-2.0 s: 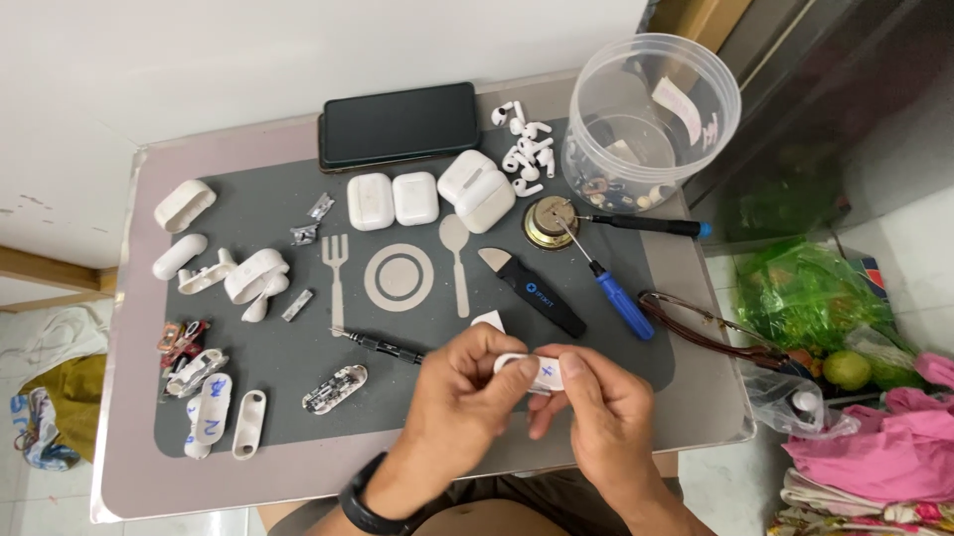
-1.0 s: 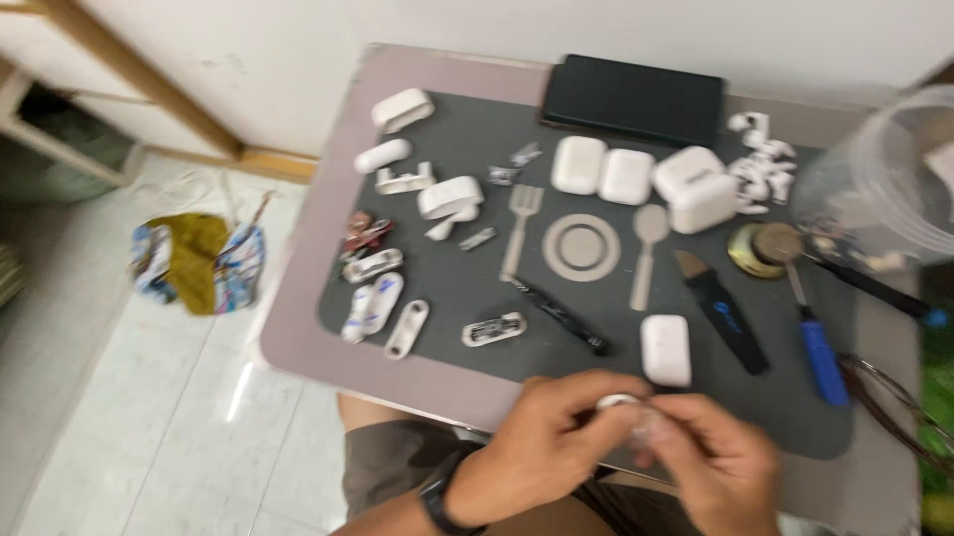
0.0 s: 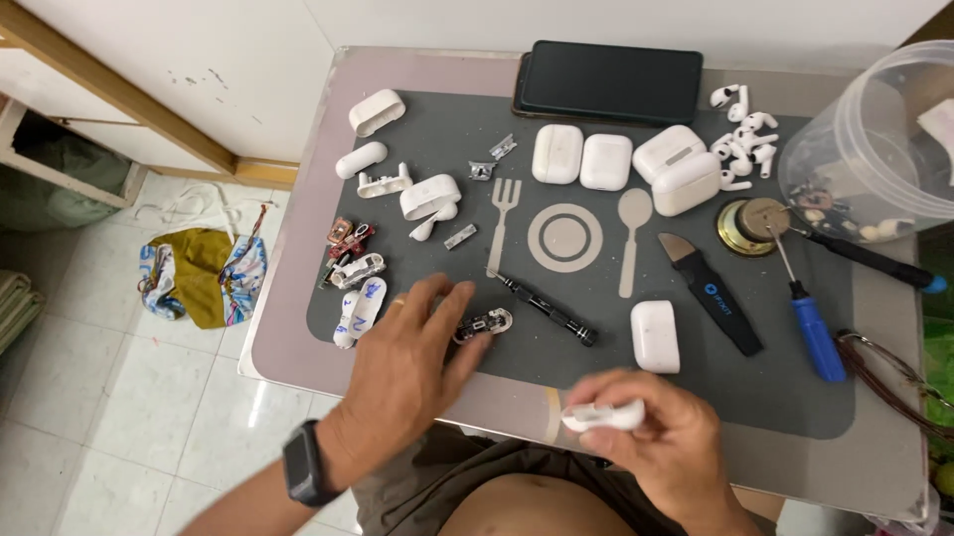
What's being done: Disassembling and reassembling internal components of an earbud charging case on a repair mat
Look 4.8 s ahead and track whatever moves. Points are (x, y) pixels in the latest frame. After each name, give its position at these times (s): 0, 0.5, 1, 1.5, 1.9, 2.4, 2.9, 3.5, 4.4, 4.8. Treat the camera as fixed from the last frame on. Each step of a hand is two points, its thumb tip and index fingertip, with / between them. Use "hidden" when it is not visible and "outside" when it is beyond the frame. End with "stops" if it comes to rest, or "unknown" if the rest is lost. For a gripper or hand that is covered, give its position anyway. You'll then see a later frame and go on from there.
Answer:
white charging case lid: (604, 415) (601, 386) (606, 377) (604, 360) (603, 361) (606, 353) (603, 354) (602, 353) (587, 358) (601, 350)
case inner assembly with circuit board: (483, 325) (531, 333) (569, 347) (566, 354) (570, 354) (568, 354) (566, 353) (563, 352) (554, 352) (569, 351)
left hand: (485, 333)/(466, 285) (535, 351)/(532, 330) (554, 364)/(571, 321) (565, 395)/(567, 330) (568, 390)/(563, 328) (564, 390)/(558, 323) (562, 391)/(556, 321) (557, 386)/(559, 318) (558, 374)/(558, 323) (558, 378)/(560, 324)
right hand: (582, 435)/(596, 416) (588, 406)/(593, 355) (605, 394)/(592, 345) (611, 369)/(601, 313) (608, 371)/(604, 316) (601, 370)/(618, 323) (592, 371)/(617, 326) (594, 371)/(615, 327) (577, 381)/(600, 333) (592, 368)/(617, 329)

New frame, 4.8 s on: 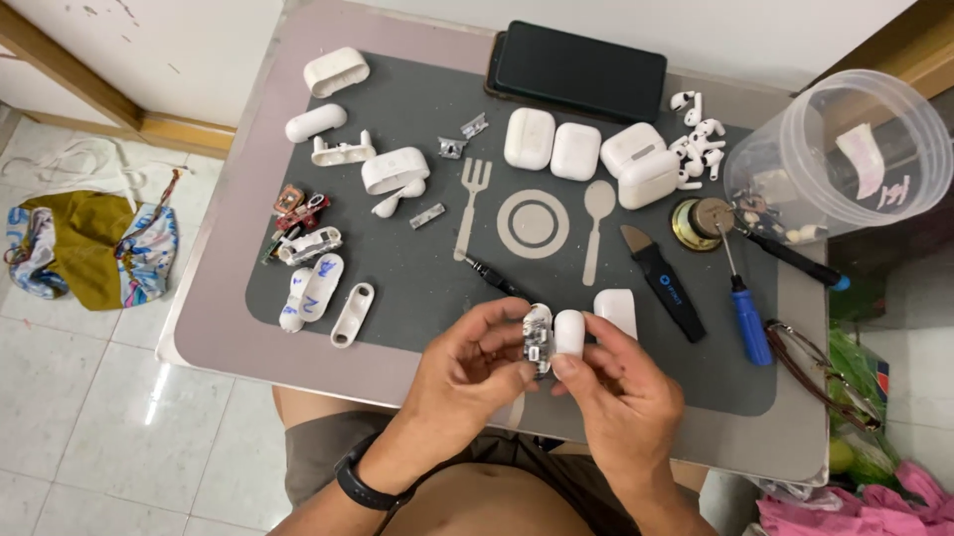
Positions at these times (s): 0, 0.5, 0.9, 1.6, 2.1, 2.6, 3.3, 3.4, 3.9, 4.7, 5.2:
white charging case lid: (568, 339) (559, 338) (558, 342) (558, 348) (558, 343) (557, 346) (553, 351) (552, 351) (547, 343) (549, 342) (696, 352)
case inner assembly with circuit board: (537, 339) (525, 334) (519, 333) (519, 344) (519, 339) (518, 339) (514, 346) (514, 346) (511, 341) (525, 346) (662, 365)
left hand: (531, 367)/(532, 312) (529, 365)/(525, 298) (522, 358)/(529, 302) (522, 369)/(521, 306) (523, 367)/(522, 305) (520, 363)/(524, 308) (518, 366)/(522, 313) (516, 365)/(523, 312) (508, 351)/(524, 305) (520, 369)/(516, 311) (634, 394)/(635, 320)
right hand: (560, 356)/(583, 319) (553, 357)/(560, 342) (561, 367)/(555, 330) (557, 372)/(550, 342) (558, 366)/(552, 339) (555, 373)/(555, 341) (552, 375)/(549, 345) (552, 374)/(552, 342) (555, 365)/(560, 314) (544, 376)/(555, 321) (675, 389)/(682, 338)

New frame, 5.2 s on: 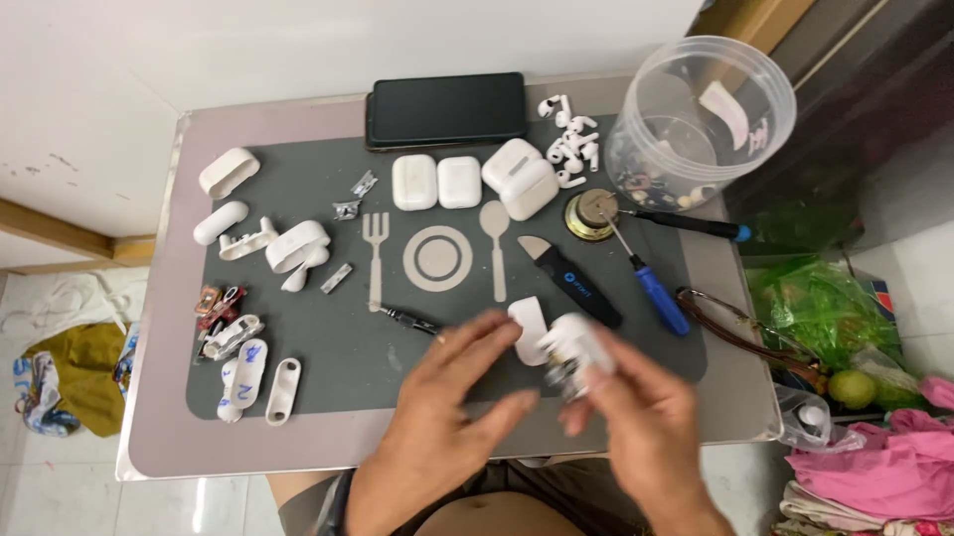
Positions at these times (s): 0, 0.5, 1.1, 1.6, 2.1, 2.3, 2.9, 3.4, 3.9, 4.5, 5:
white charging case lid: (586, 342) (662, 315) (624, 312) (613, 322) (570, 379) (587, 338) (610, 352) (604, 348) stops
case inner assembly with circuit board: (563, 362) (633, 327) (596, 327) (581, 338) (547, 397) (565, 353) (591, 364) (578, 358) stops
white case outer shell: (528, 329) (528, 323) (479, 337) (475, 354) (477, 367) (434, 339) (351, 377) (337, 392) (391, 386) (511, 365) (510, 361)
white oval lid with blue writing: (230, 390) (230, 390) (230, 390) (230, 390) (230, 390) (230, 390) (230, 390) (230, 390) (230, 390) (247, 364) (295, 353)
white oval lid with blue writing: (249, 372) (249, 372) (249, 372) (249, 372) (249, 372) (249, 372) (249, 372) (249, 372) (249, 372) (272, 353) (318, 355)
white lid liner with two holes: (282, 390) (282, 390) (282, 390) (282, 390) (282, 390) (282, 390) (282, 390) (282, 390) (282, 390) (304, 390) (324, 389)
left hand: (534, 399)/(518, 328) (543, 364)/(533, 297) (443, 356)/(484, 303) (459, 403)/(480, 320) (470, 425)/(486, 313) (441, 395)/(438, 290) (361, 417)/(338, 343) (360, 417)/(311, 362) (371, 406)/(342, 363) (319, 386)/(283, 355) (285, 362)/(243, 327)
right hand: (586, 381)/(588, 329) (658, 340)/(662, 297) (618, 347)/(630, 292) (604, 358)/(617, 298) (569, 406)/(578, 350) (585, 369)/(586, 318) (621, 375)/(619, 342) (449, 417)/(439, 379) (418, 408)/(423, 364) (513, 377)/(521, 333) (515, 379)/(520, 335)

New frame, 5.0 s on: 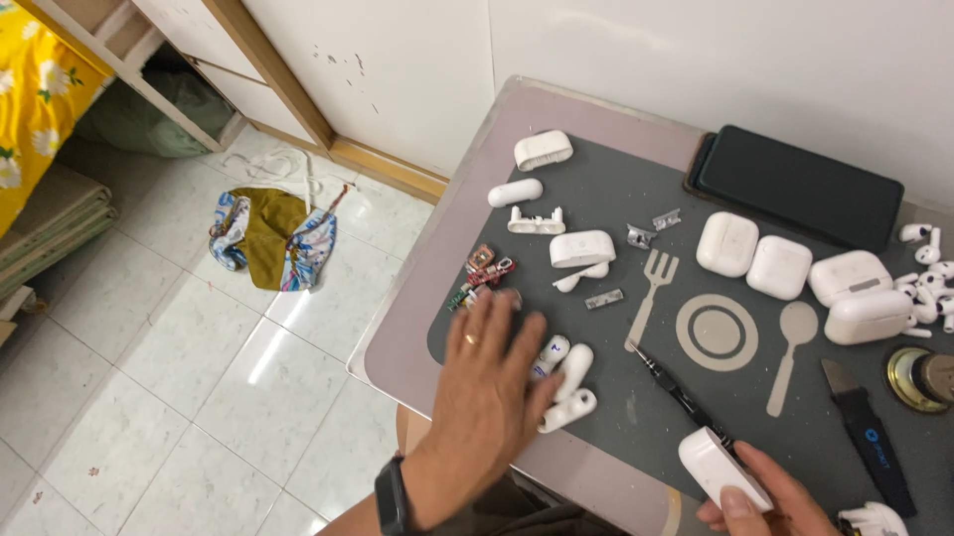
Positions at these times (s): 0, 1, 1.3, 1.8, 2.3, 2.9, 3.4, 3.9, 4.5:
white case outer shell: (721, 471) (714, 478) (732, 498) (734, 533) (788, 523) (739, 490) (807, 493) (810, 495) (798, 483)
white case outer shell: (581, 249) (589, 274) (580, 279) (592, 259) (569, 198) (665, 281) (687, 275) stops
white inner frame with metal bits: (496, 299) hidden hidden hidden (564, 251) (537, 243) (562, 293) stops
left hand: (561, 372)/(541, 319) (584, 306)/(601, 264) (571, 308)/(597, 264) (584, 277)/(615, 245) (596, 213)/(592, 178) (532, 233)/(517, 222) (514, 215)/(520, 187) (513, 218)/(516, 196) (542, 224)/(517, 232)
right hand: (726, 496)/(739, 448) (716, 502)/(735, 461) (722, 516)/(763, 476) (723, 530)/(747, 516) outside/(826, 517) (728, 504)/(768, 480) (835, 525)/(866, 478) (849, 528)/(872, 474) (800, 509)/(856, 468)

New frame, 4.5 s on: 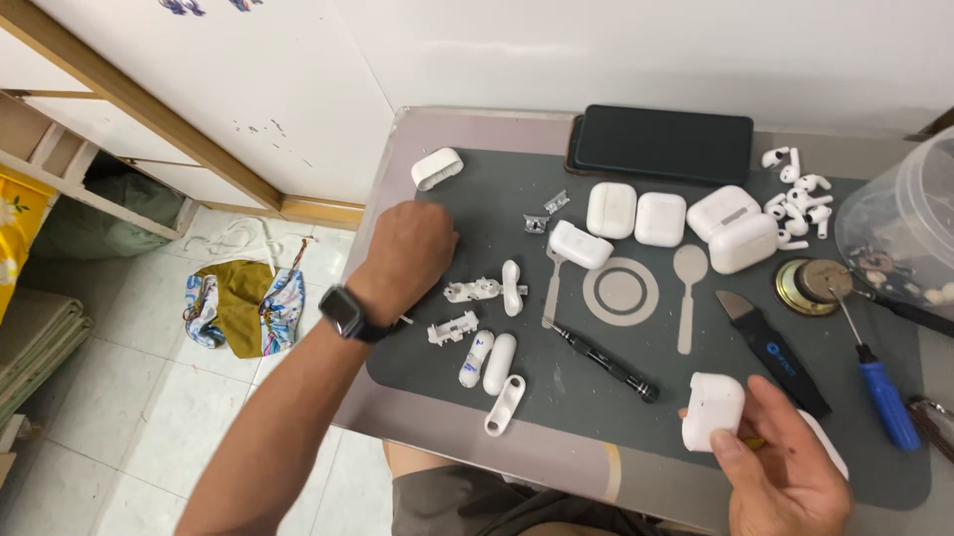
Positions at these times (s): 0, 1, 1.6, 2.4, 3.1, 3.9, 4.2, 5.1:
white charging case lid: (824, 444) (824, 444) (824, 444) (824, 444) (824, 444) (779, 485) (793, 474) (753, 452)
case inner assembly with circuit board: (784, 450) (784, 450) (784, 450) (784, 450) (784, 450) (757, 455) (761, 447) (723, 443)
white case outer shell: (714, 411) (698, 426) (690, 426) (679, 431) (628, 489) (664, 443) (673, 428) (694, 431)
left hand: (452, 235)/(432, 247) (692, 421)/(685, 440) (668, 406)/(671, 446) (671, 430)/(678, 466) (621, 485)/(627, 440) (660, 436)/(658, 399) (668, 420)/(669, 394) (690, 447)/(687, 394)
right hand: (717, 434)/(760, 384) (722, 446)/(717, 383) (714, 445)/(710, 385) (704, 433)/(700, 389) (719, 522)/(712, 481) (813, 468)/(776, 441) (795, 488)/(802, 438) (757, 478)/(708, 430)

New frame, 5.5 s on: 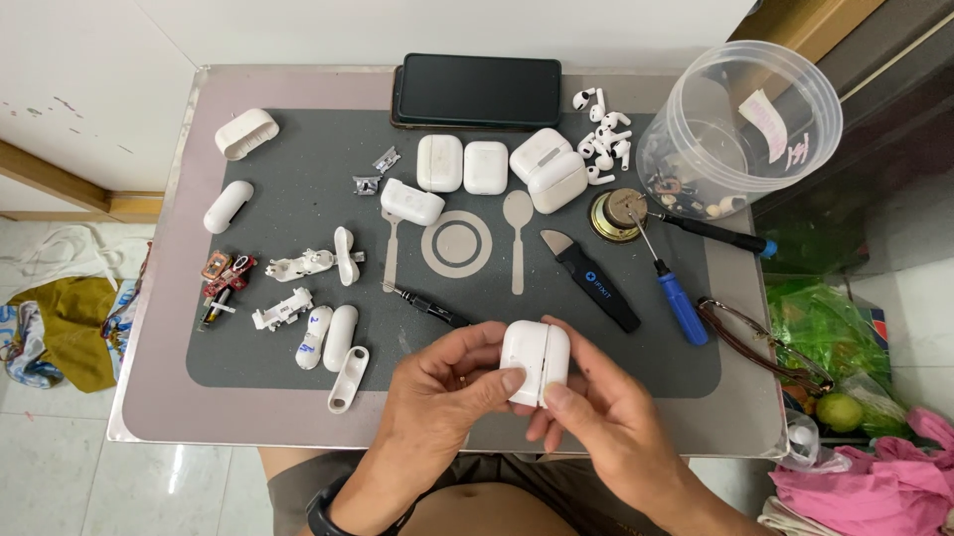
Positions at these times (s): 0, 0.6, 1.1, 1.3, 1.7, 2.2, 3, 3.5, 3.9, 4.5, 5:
white charging case lid: (556, 365) (530, 392) (534, 385) (534, 388) (530, 390) (524, 366) (526, 374) (527, 380) (524, 377) (526, 389) (523, 379)
white case outer shell: (523, 360) (539, 361) (533, 361) (534, 362) (530, 367) (527, 336) (532, 341) (531, 350) (523, 349) (525, 364) (524, 352)
left hand: (518, 378)/(518, 336) (522, 408)/(523, 326) (518, 387)/(540, 329) (521, 388)/(536, 331) (524, 393)/(529, 334) (505, 318)/(509, 381) (506, 330)/(533, 362) (531, 402)/(530, 327) (518, 393)/(530, 333) (529, 397)/(531, 343) (529, 403)/(535, 332)
right hand: (549, 392)/(544, 325) (528, 403)/(517, 399) (540, 383)/(545, 329) (539, 383)/(548, 337) (531, 386)/(546, 350) (560, 351)/(529, 344) (543, 377)/(528, 357) (544, 385)/(538, 322) (538, 376)/(537, 328) (541, 385)/(544, 355) (548, 377)/(542, 341)

